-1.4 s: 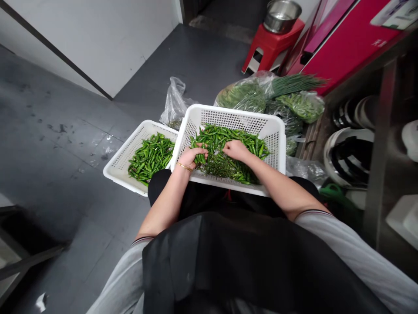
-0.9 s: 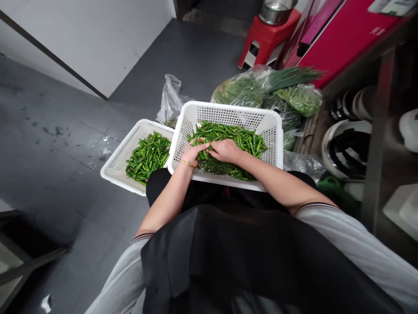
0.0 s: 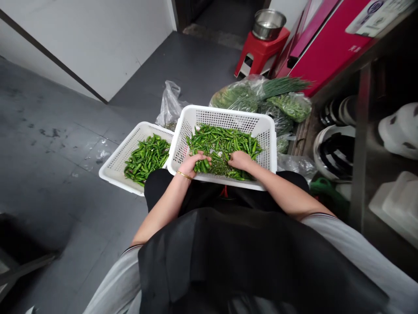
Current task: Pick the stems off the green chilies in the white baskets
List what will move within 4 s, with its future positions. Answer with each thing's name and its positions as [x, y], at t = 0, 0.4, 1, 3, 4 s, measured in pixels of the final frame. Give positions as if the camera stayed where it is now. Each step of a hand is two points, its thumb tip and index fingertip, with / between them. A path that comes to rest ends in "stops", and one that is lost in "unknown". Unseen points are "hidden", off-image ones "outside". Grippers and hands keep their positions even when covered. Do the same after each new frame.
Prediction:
handful of green chilies: [202, 165] [208, 161] [183, 154] hidden hidden
left hand: [207, 157]/[202, 153] [216, 159]/[210, 153] [194, 147]/[192, 140] [186, 141]/[185, 140] [212, 155]/[209, 156]
right hand: [229, 162]/[232, 164] [220, 164]/[221, 164] [226, 144]/[226, 146] [220, 160]/[223, 160] [235, 171]/[242, 170]

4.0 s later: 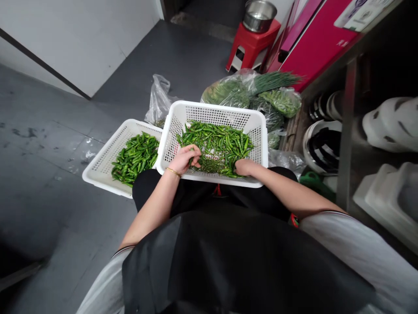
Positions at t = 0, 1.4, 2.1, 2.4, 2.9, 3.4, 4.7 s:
handful of green chilies: [193, 160] [186, 161] [189, 157] [197, 156] [205, 155] [196, 159] [186, 160]
left hand: [203, 155]/[200, 155] [192, 149]/[189, 154] [195, 144]/[194, 152] [208, 149]/[201, 149] [218, 155]/[214, 152] [210, 154]/[203, 151] [193, 151]/[193, 151]
right hand: [227, 169]/[234, 168] [224, 145]/[220, 145] [220, 147]/[222, 146] [212, 152]/[212, 149] [220, 150]/[220, 156] [220, 156]/[221, 157] [201, 149]/[202, 146]

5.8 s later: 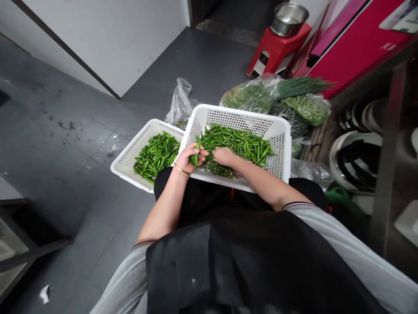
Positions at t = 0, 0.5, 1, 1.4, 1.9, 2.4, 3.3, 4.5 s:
handful of green chilies: [195, 158] [215, 161] [209, 159] [221, 155] [224, 158] [209, 158] [205, 154] [206, 159]
left hand: [200, 150]/[201, 149] [229, 151]/[222, 155] [221, 154]/[219, 149] [232, 153]/[224, 150] [239, 152]/[229, 150] [223, 155]/[218, 151] [216, 149]/[209, 146] [215, 150]/[208, 148]
right hand: [216, 159]/[217, 155] [228, 140]/[229, 144] [233, 156]/[234, 157] [226, 153]/[229, 157] [232, 142]/[233, 146] [232, 160]/[238, 157] [231, 141]/[231, 142] [223, 162]/[228, 160]

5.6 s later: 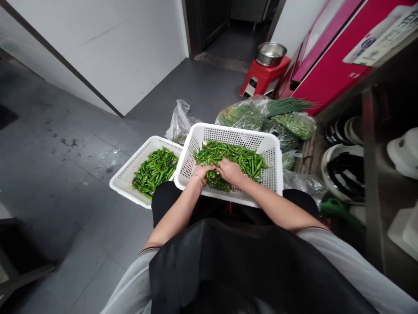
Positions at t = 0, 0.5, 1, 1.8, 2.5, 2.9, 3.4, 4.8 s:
handful of green chilies: [210, 174] [198, 172] hidden hidden hidden hidden hidden hidden
handful of green chilies: hidden hidden hidden [212, 176] hidden hidden [204, 170] [215, 172]
left hand: [217, 167]/[213, 165] [206, 166]/[202, 161] [182, 159]/[178, 156] [216, 168]/[213, 172] [213, 154]/[215, 154] [211, 168]/[211, 171] [209, 160]/[207, 165] [231, 168]/[226, 169]
right hand: [218, 167]/[220, 166] [229, 161]/[231, 166] [232, 177]/[237, 178] [227, 193]/[231, 192] [229, 155]/[230, 152] [242, 190]/[244, 190] [237, 165]/[234, 164] [235, 165]/[238, 166]

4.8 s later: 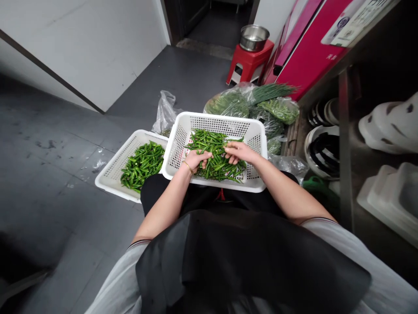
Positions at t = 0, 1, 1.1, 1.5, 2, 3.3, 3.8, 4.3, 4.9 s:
handful of green chilies: [201, 160] [197, 159] [201, 159] [210, 160] [205, 166] [209, 164] [198, 175] [201, 176] [200, 160]
left hand: [216, 155]/[212, 157] [204, 149]/[203, 152] [212, 152]/[208, 153] [224, 155]/[217, 159] [215, 158]/[211, 162] [222, 158]/[214, 159] [206, 174]/[204, 168] [207, 170]/[205, 165] [214, 159]/[209, 155]

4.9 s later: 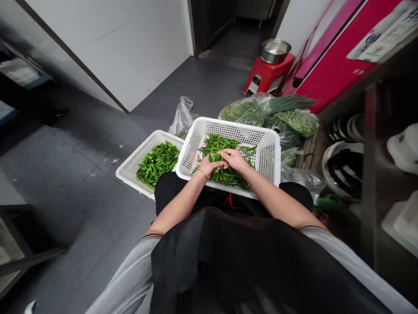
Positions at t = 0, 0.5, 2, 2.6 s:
handful of green chilies: [214, 163] [214, 176] hidden [218, 174]
left hand: [226, 163]/[222, 159] [223, 170]/[221, 169] unknown
right hand: [221, 151]/[220, 154] [218, 181]/[219, 183] [234, 171]/[237, 169] [229, 169]/[227, 173]

